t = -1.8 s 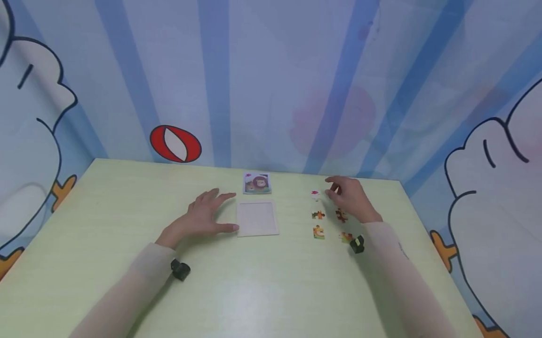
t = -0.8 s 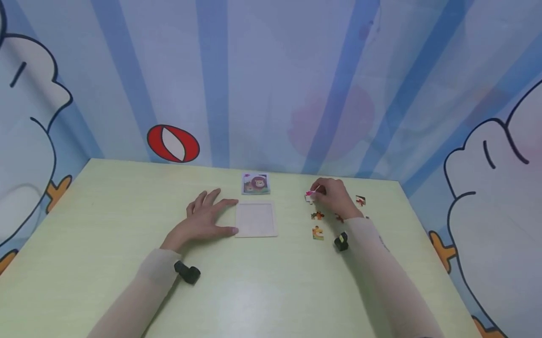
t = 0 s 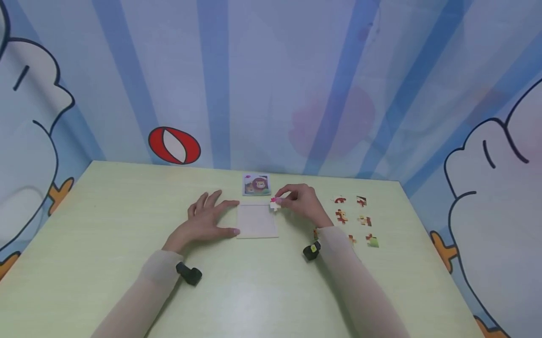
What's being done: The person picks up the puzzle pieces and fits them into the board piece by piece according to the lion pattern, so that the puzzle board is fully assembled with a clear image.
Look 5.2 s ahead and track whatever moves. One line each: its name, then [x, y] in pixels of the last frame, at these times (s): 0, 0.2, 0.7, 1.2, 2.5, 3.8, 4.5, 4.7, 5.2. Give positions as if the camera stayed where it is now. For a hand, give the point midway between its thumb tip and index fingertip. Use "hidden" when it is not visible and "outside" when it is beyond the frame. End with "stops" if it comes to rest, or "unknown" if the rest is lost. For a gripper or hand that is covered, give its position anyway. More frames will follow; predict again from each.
white puzzle piece with pink spot: [275, 204] [265, 208] [252, 211] [245, 210] stops
white puzzle piece with red-brown mane edge: [340, 199] [340, 199] [340, 199] [340, 199] [340, 199] [338, 199] [322, 198] [308, 198] [279, 205]
right hand: [275, 197] [266, 200] [254, 203] [249, 200] [259, 193] [331, 193] [318, 193] [305, 194] [280, 198]

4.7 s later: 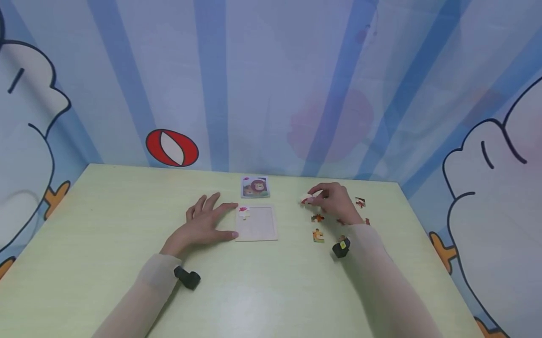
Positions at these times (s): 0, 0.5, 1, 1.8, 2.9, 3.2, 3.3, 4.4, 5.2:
white puzzle piece with red-brown mane edge: [307, 200] [278, 207] [258, 211] stops
right hand: [304, 195] [279, 200] [263, 204] [259, 205] [277, 195] [294, 192] [301, 192] [355, 194] [354, 199]

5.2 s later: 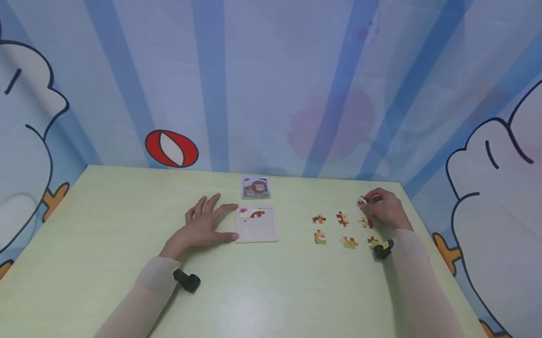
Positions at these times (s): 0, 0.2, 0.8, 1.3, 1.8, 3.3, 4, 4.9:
corner puzzle piece with dark leaf and red patch: [362, 202] [362, 199] [348, 192] [326, 201] [307, 203] [268, 212] stops
right hand: [355, 200] [355, 195] [341, 187] [321, 196] [304, 198] [269, 204] [267, 206] [274, 199]

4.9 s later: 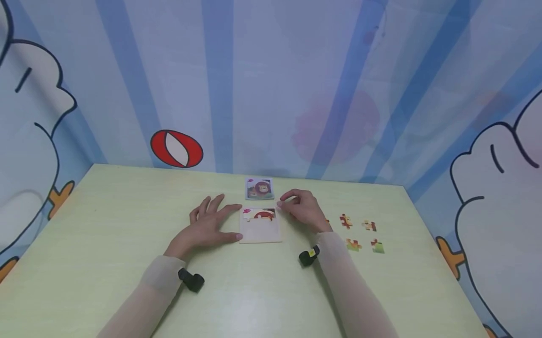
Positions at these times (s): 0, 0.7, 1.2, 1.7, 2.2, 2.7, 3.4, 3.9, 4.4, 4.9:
green and orange edge puzzle piece: [328, 222] [328, 222] [323, 220] [322, 219] [312, 213] [292, 214] [263, 218] [254, 223] [250, 224] [249, 224]
right hand: [278, 200] [311, 202] [318, 215] [318, 214] [310, 208] [292, 208] [267, 213] [258, 216] stops

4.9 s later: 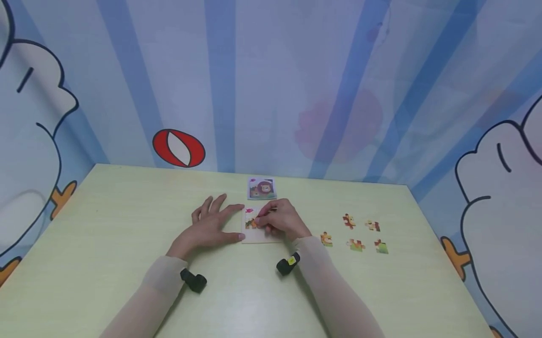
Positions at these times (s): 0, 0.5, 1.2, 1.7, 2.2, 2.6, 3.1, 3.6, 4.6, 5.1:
red and yellow lion mane puzzle piece: [349, 221] [349, 221] [349, 221] [349, 221] [349, 220] [349, 220] [350, 221] [349, 220] [316, 217] [292, 216]
right hand: [258, 216] [258, 217] [268, 213] [299, 209] [326, 210] [345, 212] [343, 216] [343, 216] [314, 211] [291, 211]

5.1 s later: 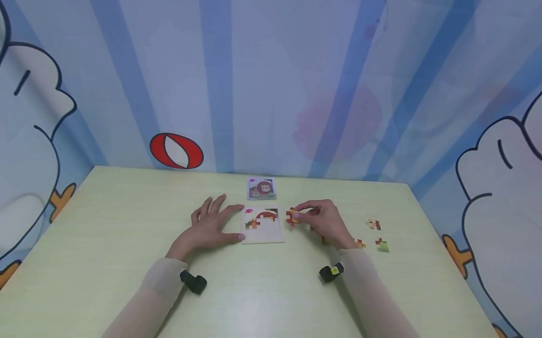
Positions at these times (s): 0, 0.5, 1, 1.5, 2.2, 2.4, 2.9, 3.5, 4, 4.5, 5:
red and yellow lion mane puzzle piece: [292, 216] [279, 219] [271, 221] [265, 223] stops
right hand: [291, 211] [279, 211] [272, 211] [266, 213] [264, 214] [265, 214] [266, 214] [282, 207] [305, 204] [334, 207] [362, 213]

